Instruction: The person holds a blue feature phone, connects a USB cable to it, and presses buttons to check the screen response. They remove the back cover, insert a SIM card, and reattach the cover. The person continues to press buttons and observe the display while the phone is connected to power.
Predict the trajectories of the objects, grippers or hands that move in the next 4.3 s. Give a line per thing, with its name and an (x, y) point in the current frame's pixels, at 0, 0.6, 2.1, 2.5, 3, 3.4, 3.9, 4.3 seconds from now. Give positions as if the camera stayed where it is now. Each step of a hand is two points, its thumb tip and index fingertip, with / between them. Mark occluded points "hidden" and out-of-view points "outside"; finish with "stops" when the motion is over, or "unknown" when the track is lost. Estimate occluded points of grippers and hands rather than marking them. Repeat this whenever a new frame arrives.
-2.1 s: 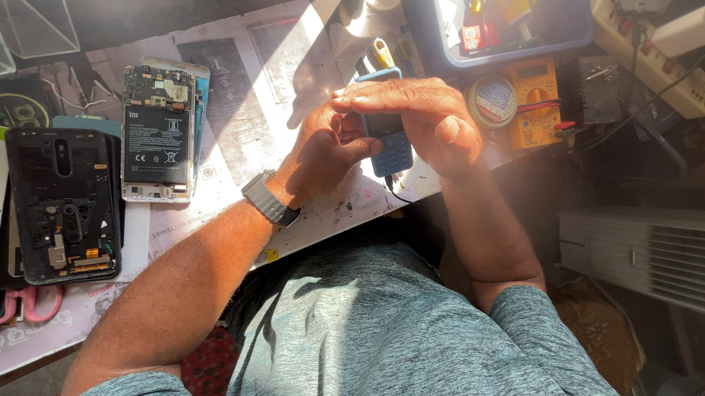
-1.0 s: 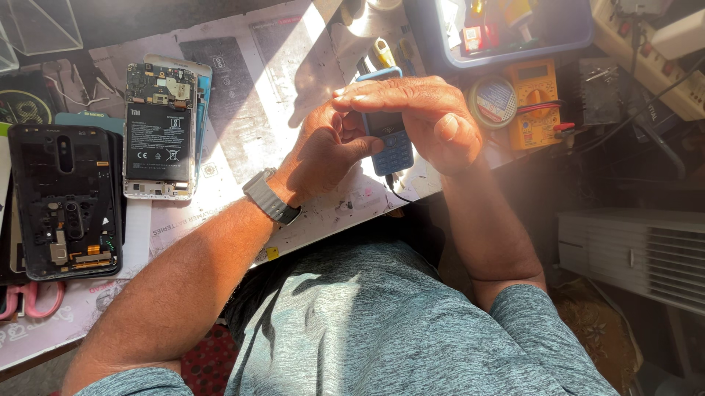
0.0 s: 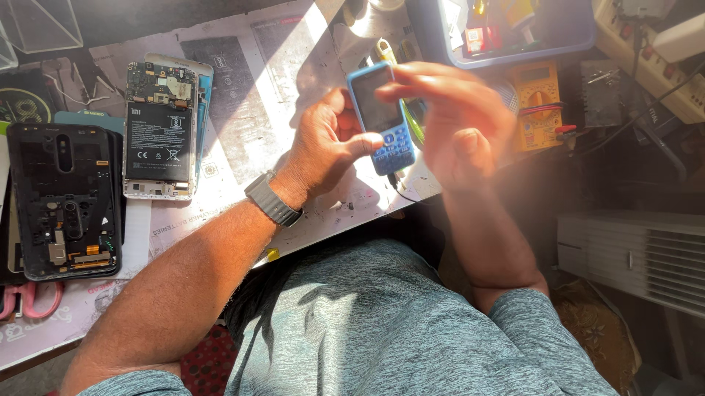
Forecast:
blue feature phone: (381, 119) (365, 98) (356, 154) (353, 158) (349, 165) (346, 167) (345, 174) (343, 175)
blue phone back cover: hidden hidden (359, 157) (356, 158) (349, 163) (344, 165) (339, 175) (339, 180)
black USB cable: (402, 194) (401, 157) hidden hidden hidden hidden hidden hidden
left hand: (378, 138)/(375, 97) (365, 118)/(355, 96) (330, 145)/(328, 119) (313, 151)/(322, 125) (313, 160)/(325, 135) (317, 156)/(320, 141) (306, 160)/(315, 147) (306, 157)/(315, 144)
right hand: (461, 130)/(418, 91) (390, 161)/(401, 149) (381, 149)/(318, 136) (365, 160)/(319, 141) (360, 165)/(323, 145) (356, 170)/(324, 150) (354, 174)/(325, 150) (351, 175)/(324, 148)

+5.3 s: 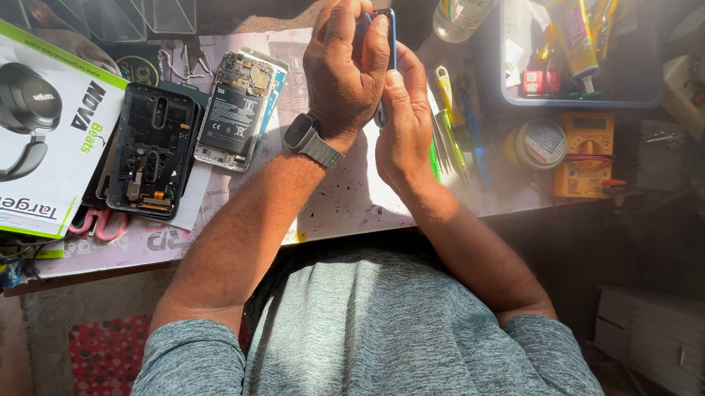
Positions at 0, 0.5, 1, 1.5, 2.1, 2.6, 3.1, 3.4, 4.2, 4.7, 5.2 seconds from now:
blue feature phone: (384, 64) (431, 90) (383, 130) (358, 106) (360, 97) (365, 99) (337, 95) (339, 88) (347, 79) (335, 86) (346, 96)
blue phone back cover: (368, 53) (361, 74) (361, 48) stops
red phone battery: hidden (432, 76) (393, 101) (354, 126) (355, 117) (357, 124) (412, 95) (389, 114) (377, 100) (407, 88) (402, 97)
left hand: (377, 18)/(367, 8) (353, 7)/outside (359, 73)/(389, 122) (348, 75)/(391, 116) (328, 68)/(378, 112) (347, 76)/(380, 118) (347, 90)/(367, 78) (367, 108)/(363, 73) (381, 118)/(368, 67) (304, 56)/(366, 66) (315, 64)/(377, 80)
right hand: (394, 74)/(389, 41) (454, 88)/(422, 70) (396, 133)/(400, 111) (363, 111)/(378, 86) (370, 124)/(368, 95) (361, 126)/(377, 98) (426, 64)/(400, 62) (397, 84)/(370, 83) (393, 71)/(373, 78) (422, 88)/(418, 53) (411, 91)/(410, 66)

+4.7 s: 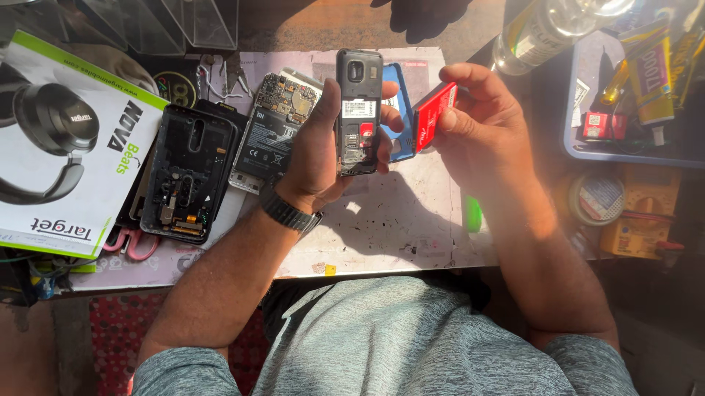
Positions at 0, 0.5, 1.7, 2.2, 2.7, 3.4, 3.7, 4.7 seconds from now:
blue feature phone: (358, 112) (370, 122) (379, 130) (381, 111) (378, 108) (390, 116) stops
red phone battery: (434, 116) (428, 124) (373, 154) (399, 115) hidden hidden hidden hidden
left hand: (328, 85)/(391, 90) (339, 92)/(401, 104) (364, 97)/(403, 141) (367, 96)/(381, 97) (378, 108)/(364, 95) (384, 116)/(380, 106) (385, 121)/(383, 102) (367, 115)/(382, 105)
right hand: (451, 117)/(447, 79) (438, 119)/(437, 91) (386, 146)/(391, 125) (393, 137)/(396, 123) (403, 144)/(397, 129) (414, 141)/(414, 129) stops

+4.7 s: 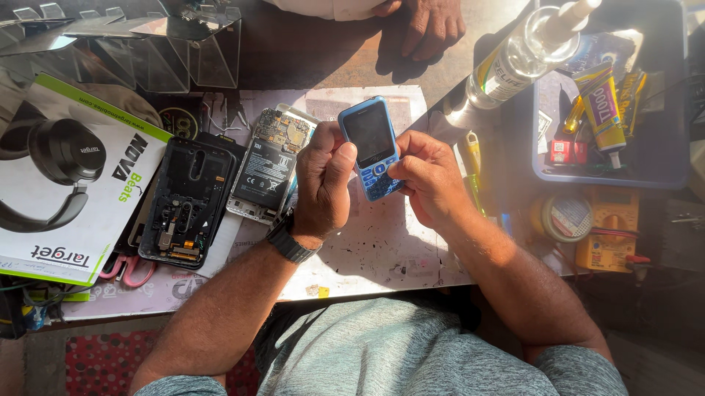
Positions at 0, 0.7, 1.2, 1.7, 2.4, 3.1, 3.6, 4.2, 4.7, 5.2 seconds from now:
blue feature phone: (373, 148) (372, 150) (372, 150) (371, 151) (366, 144) (349, 140) (360, 163) (358, 164) (348, 160) (349, 160)
left hand: (348, 147)/(361, 138) (347, 148)/(360, 141) (348, 149)/(361, 140) (348, 150)/(360, 140) (360, 167)/(361, 118) (346, 156)/(347, 121) (352, 179)/(355, 137) (352, 182)/(355, 133) (348, 182)/(349, 133) (347, 181)/(351, 127)
right hand: (395, 169)/(394, 160) (394, 170)/(393, 161) (395, 171)/(394, 162) (395, 171)/(396, 163) (387, 167)/(363, 141) (369, 190)/(352, 156) (378, 176)/(364, 169) (378, 178)/(365, 169) (371, 172)/(357, 173) (372, 168)/(369, 175)

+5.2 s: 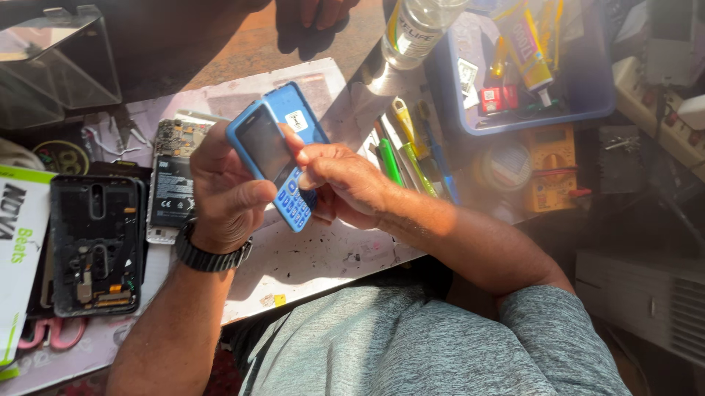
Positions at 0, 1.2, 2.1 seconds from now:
blue feature phone: (273, 165) (283, 178) (276, 176)
left hand: (269, 193)/(261, 131) (280, 157)/(289, 161) (292, 147)/(299, 150)
right hand: (306, 165)/(304, 173) (479, 259)/(492, 261) (461, 280)/(459, 275)

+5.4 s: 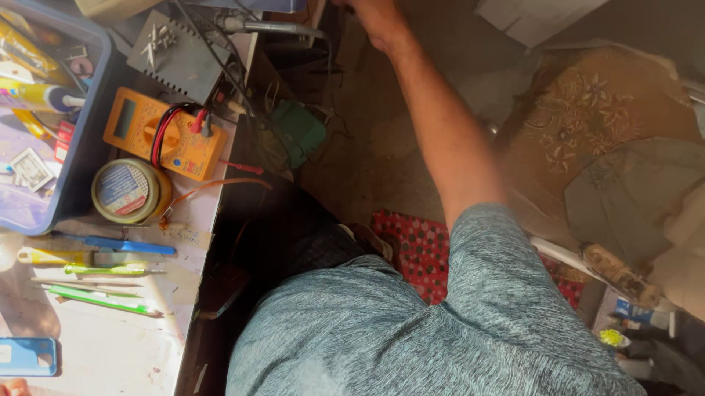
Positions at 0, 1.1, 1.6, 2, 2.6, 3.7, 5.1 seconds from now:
blue feature phone: hidden (208, 337) (171, 341) (163, 352) outside (89, 378) outside
black USB cable: hidden (302, 242) (249, 278) (207, 306) (145, 348) outside (97, 388)
left hand: (103, 317)/(106, 310) (207, 345)/(219, 297) (172, 349)/(177, 307) (168, 363)/(162, 330) outside/(4, 394) outside/(60, 374) (57, 391)/outside
right hand: outside (310, 207)/(292, 216) (252, 331)/(259, 329) (192, 316)/(163, 301) (163, 346)/(141, 344) outside (103, 387)/(86, 386)

